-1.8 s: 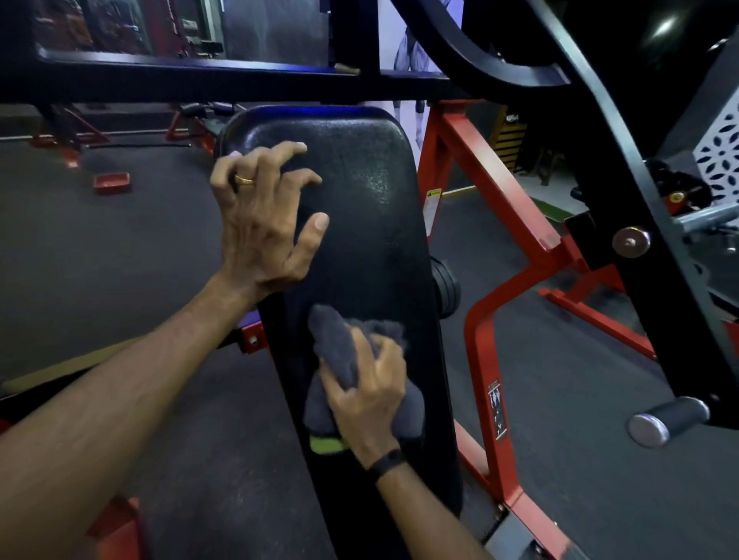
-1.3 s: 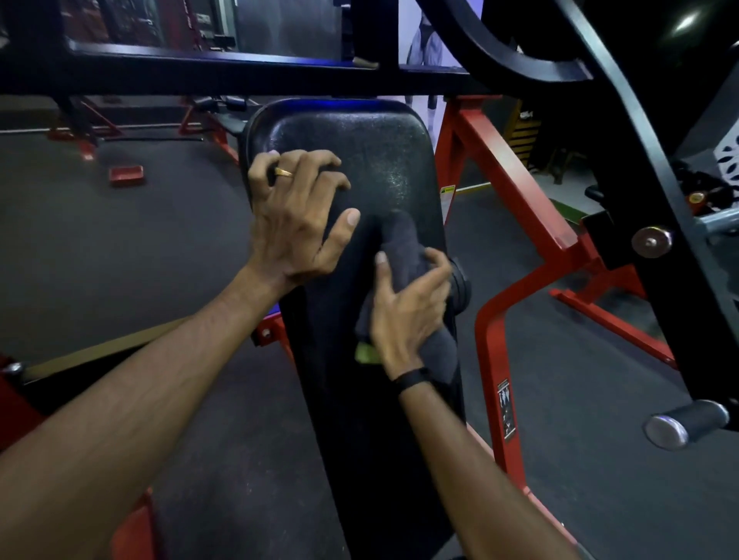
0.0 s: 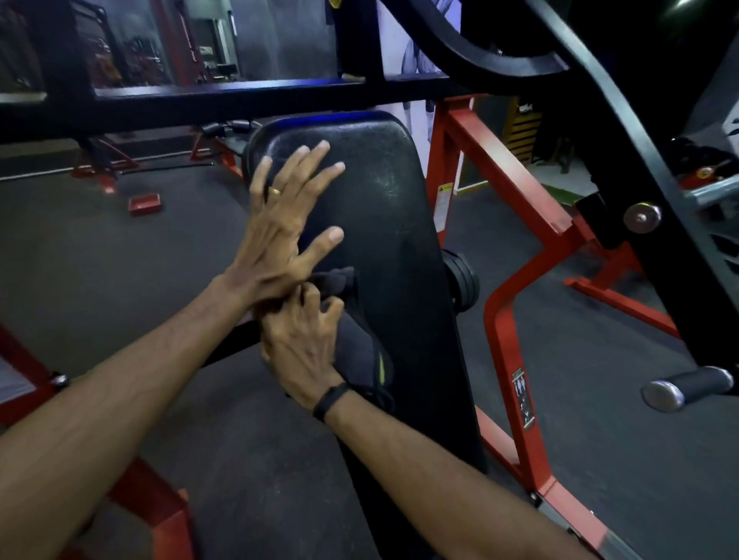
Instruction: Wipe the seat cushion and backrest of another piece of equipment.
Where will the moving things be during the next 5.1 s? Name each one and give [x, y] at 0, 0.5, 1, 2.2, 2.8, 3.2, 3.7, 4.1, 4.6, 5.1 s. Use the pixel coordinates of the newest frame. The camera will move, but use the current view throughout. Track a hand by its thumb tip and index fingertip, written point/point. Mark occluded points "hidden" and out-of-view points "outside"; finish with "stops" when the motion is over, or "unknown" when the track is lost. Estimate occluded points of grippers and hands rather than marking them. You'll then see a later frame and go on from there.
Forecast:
grey cleaning cloth with green underside: [335, 335] [370, 413] [393, 278] [422, 364] [453, 304] [440, 261] [452, 310] [430, 242] [450, 325] [438, 254]
left hand: [342, 221]/[335, 161] [375, 245]/[383, 204] [378, 248]/[380, 195] [382, 255]/[381, 204] [385, 283]/[393, 236] [387, 282]/[390, 234] [386, 282]/[372, 246] [389, 279]/[379, 235] stops
right hand: [281, 318]/[273, 304] [317, 445]/[309, 413] [381, 249]/[393, 220] [423, 345]/[429, 322] [458, 293]/[457, 301] [449, 236]/[451, 234] [459, 295]/[454, 307] [434, 220]/[447, 215] [462, 309]/[463, 316] [443, 233]/[450, 235]

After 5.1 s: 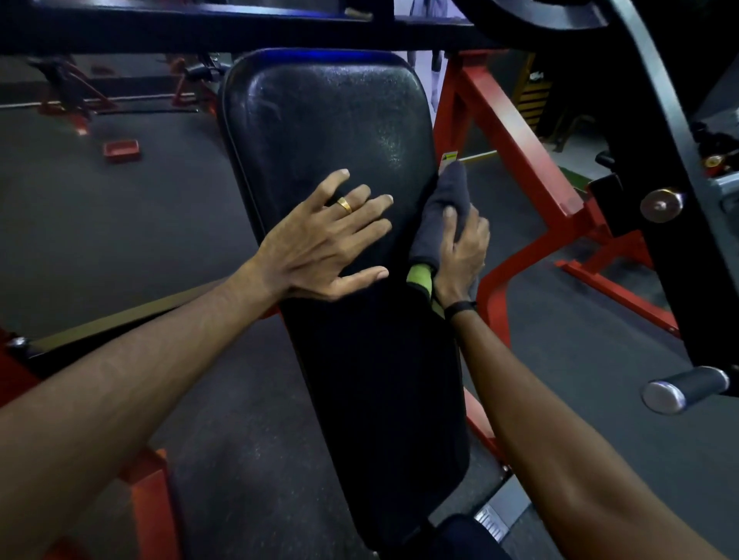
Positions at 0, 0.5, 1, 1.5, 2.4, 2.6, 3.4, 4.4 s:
grey cleaning cloth with green underside: [442, 233] [438, 348] [390, 354] [342, 355] [333, 361] [347, 408] [424, 388] [458, 371]
left hand: [387, 258]/[377, 208] [387, 254]/[372, 204] [388, 253]/[386, 195] [384, 230]/[381, 181] [389, 253]/[406, 196] [386, 274]/[413, 225] [382, 303]/[401, 232] [375, 316]/[380, 263]
right hand: [451, 210]/[457, 212] [451, 317]/[458, 317] [375, 340]/[392, 322] [306, 329]/[331, 304] [275, 354]/[267, 329] [291, 420]/[292, 394] [422, 381]/[441, 356] [477, 351]/[461, 362]

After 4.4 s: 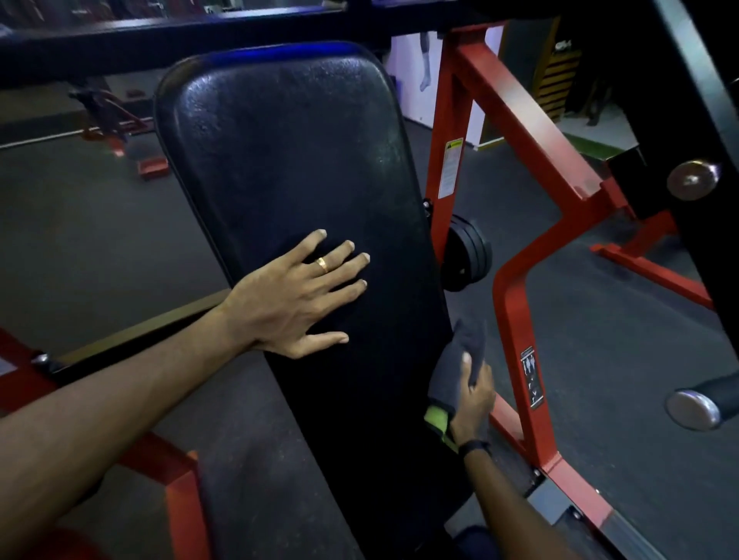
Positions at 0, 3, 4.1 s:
grey cleaning cloth with green underside: [455, 379] [467, 450] [343, 513]
left hand: [348, 327]/[353, 270] [367, 414]/[373, 353] [360, 398]/[372, 353]
right hand: [472, 358]/[462, 367] [494, 447]/[493, 449] [326, 524]/[355, 497]

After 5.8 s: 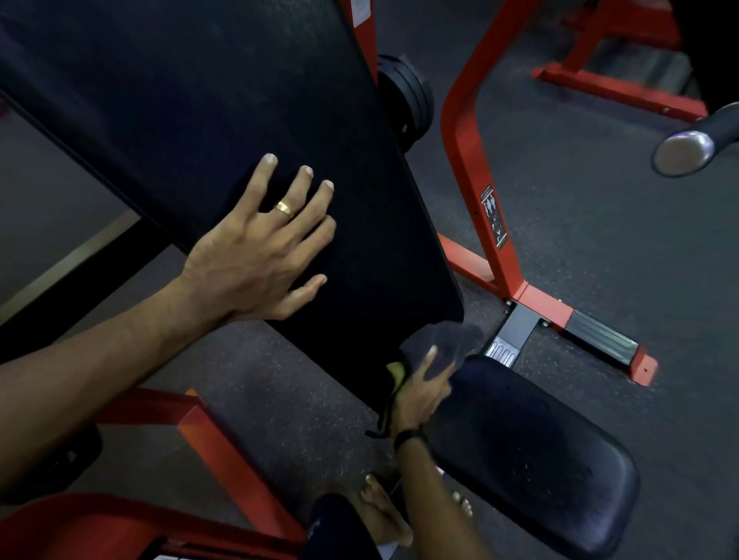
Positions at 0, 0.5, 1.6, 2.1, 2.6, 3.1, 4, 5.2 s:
grey cleaning cloth with green underside: hidden [434, 277] [464, 295] [431, 236] [380, 245] [449, 286] [372, 296] [262, 100]

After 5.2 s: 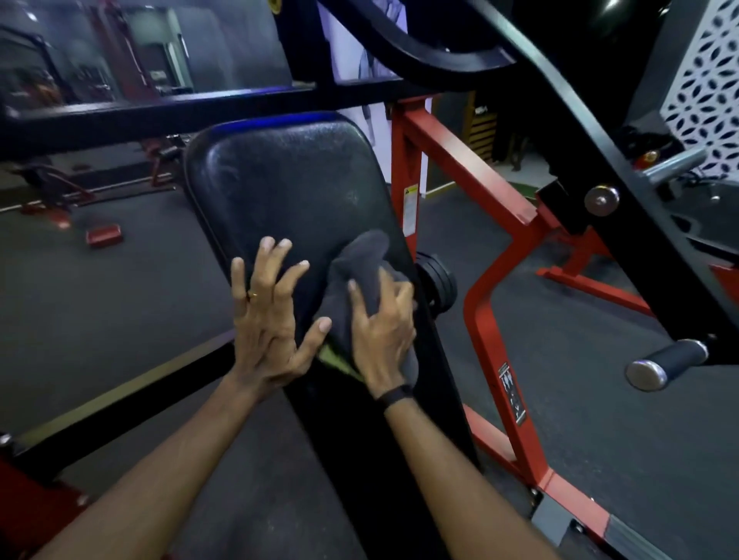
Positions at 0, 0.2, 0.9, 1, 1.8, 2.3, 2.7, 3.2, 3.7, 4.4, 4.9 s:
grey cleaning cloth with green underside: [364, 306] [376, 390] [348, 372] [330, 310] [344, 394] [316, 393] [295, 269] [418, 320] [378, 212] [501, 486] outside
left hand: [328, 304]/[302, 254] [284, 263]/[233, 223] [250, 257]/[199, 234] [248, 258]/[198, 235] [319, 280]/[266, 226] [297, 251]/[247, 202] [262, 247]/[210, 200] [319, 255]/[275, 196] [330, 271]/[308, 257] [517, 489]/[466, 423] [555, 559]/[538, 525]
right hand: [354, 284]/[378, 270] [368, 378]/[381, 352] [333, 352]/[343, 334] [304, 291]/[319, 273] [347, 375]/[347, 362] [287, 378]/[293, 353] [260, 253]/[271, 223] [422, 294]/[432, 296] [373, 197]/[389, 191] [510, 424]/[525, 423] outside/[682, 557]

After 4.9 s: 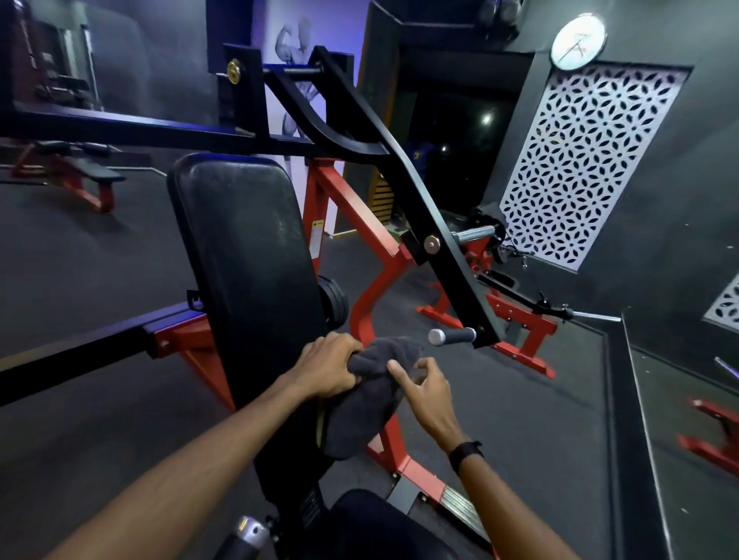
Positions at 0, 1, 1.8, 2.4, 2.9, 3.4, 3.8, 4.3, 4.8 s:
grey cleaning cloth with green underside: [367, 393] [462, 454] [425, 460] [430, 486] [434, 472] [423, 487] [427, 526] [406, 544] [378, 518]
left hand: [359, 373]/[354, 362] [437, 433]/[428, 418] [389, 472]/[392, 449] [406, 494]/[395, 462] [404, 495]/[399, 473] [397, 515]/[401, 507] [390, 530]/[348, 526] outside outside
right hand: [388, 362]/[409, 371] [497, 442]/[501, 423] [453, 430]/[427, 423] [428, 439]/[414, 433] [432, 430]/[428, 418] [443, 456]/[432, 455] [418, 479]/[404, 461] outside/[379, 549] [364, 536]/[357, 513]

